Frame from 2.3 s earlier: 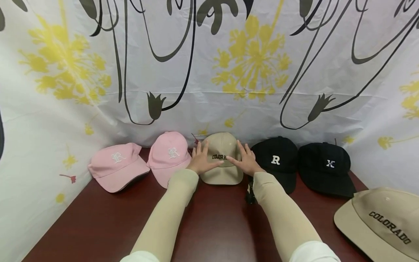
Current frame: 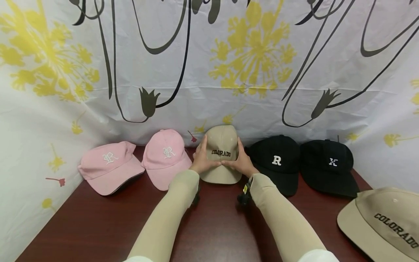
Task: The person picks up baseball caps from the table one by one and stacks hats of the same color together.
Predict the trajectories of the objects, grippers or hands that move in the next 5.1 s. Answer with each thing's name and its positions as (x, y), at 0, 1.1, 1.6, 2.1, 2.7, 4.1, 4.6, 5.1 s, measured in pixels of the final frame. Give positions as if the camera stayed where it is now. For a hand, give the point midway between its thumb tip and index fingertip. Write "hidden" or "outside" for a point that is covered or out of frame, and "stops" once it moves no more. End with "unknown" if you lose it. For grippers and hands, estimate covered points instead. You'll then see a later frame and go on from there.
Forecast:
beige Colorado baseball cap: (221, 153) (219, 148) (218, 150) (218, 156) (220, 176) (225, 238) (224, 243) (224, 243)
left hand: (217, 148) (215, 142) (215, 144) (214, 149) (215, 164) (215, 216) (213, 226) (214, 227)
right hand: (235, 149) (235, 143) (234, 144) (235, 148) (239, 164) (246, 213) (245, 220) (246, 221)

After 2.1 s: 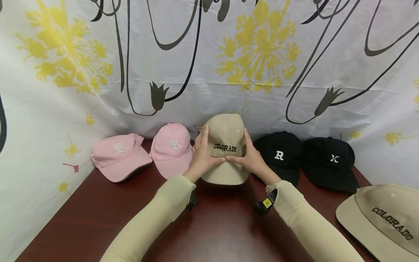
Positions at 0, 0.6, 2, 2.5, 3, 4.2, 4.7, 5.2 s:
beige Colorado baseball cap: (225, 147) (226, 164) (231, 215) (229, 220) (229, 219) (233, 217) stops
left hand: (220, 142) (221, 155) (220, 204) (218, 212) (219, 214) (227, 191) (245, 183) (282, 181)
right hand: (240, 142) (244, 156) (249, 202) (248, 208) (249, 210) (265, 199) (280, 194) (300, 192)

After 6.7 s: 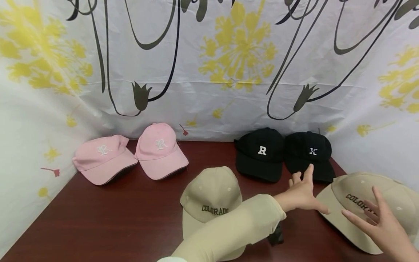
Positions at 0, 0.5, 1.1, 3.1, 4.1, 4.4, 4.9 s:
beige Colorado baseball cap: (365, 207) (365, 207) (365, 207) (359, 204) (344, 193) (332, 187) (308, 178)
left hand: (325, 186) (323, 188) (328, 192) (329, 199) (313, 182) (302, 176) (281, 169)
right hand: (366, 195) (391, 209) (403, 219) (389, 208) (364, 201) (351, 194) (329, 182)

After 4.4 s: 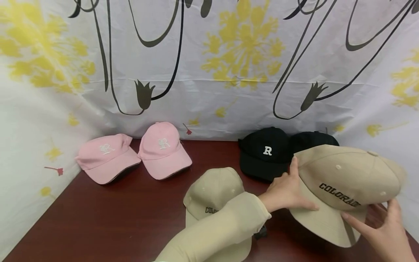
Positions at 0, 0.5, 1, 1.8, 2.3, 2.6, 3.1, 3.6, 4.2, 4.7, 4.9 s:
beige Colorado baseball cap: (344, 191) (320, 182) (293, 176) (248, 178) (236, 181) (228, 184) (221, 194) (219, 201) (219, 208) stops
left hand: (311, 179) (289, 172) (265, 167) (224, 172) (213, 176) (206, 180) (201, 190) (200, 199) (200, 203) (199, 206) (199, 207)
right hand: (363, 198) (340, 186) (314, 177) (271, 174) (260, 176) (253, 178) (245, 186) (244, 192) (243, 198) (242, 200) (242, 201)

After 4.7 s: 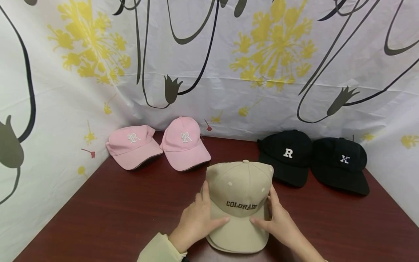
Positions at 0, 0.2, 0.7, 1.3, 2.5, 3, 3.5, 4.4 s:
left hand: (220, 200) (220, 201) (219, 204) (219, 205) (207, 181) (204, 171) (244, 162) (299, 160)
right hand: (262, 198) (262, 199) (261, 202) (261, 204) (277, 178) (261, 163) (271, 160) (315, 160)

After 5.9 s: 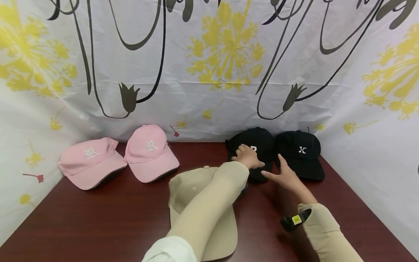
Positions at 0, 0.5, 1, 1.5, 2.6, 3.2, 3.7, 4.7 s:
black baseball cap with white R: (253, 149) (253, 149) (253, 149) (254, 152) (258, 152) (262, 150) (266, 152) (277, 173)
left hand: (257, 153) (251, 157) (251, 162) (249, 160) (248, 158) (252, 155) (254, 156) (262, 173)
right hand: (275, 163) (268, 164) (268, 163) (272, 163) (277, 167) (280, 165) (289, 166) (301, 187)

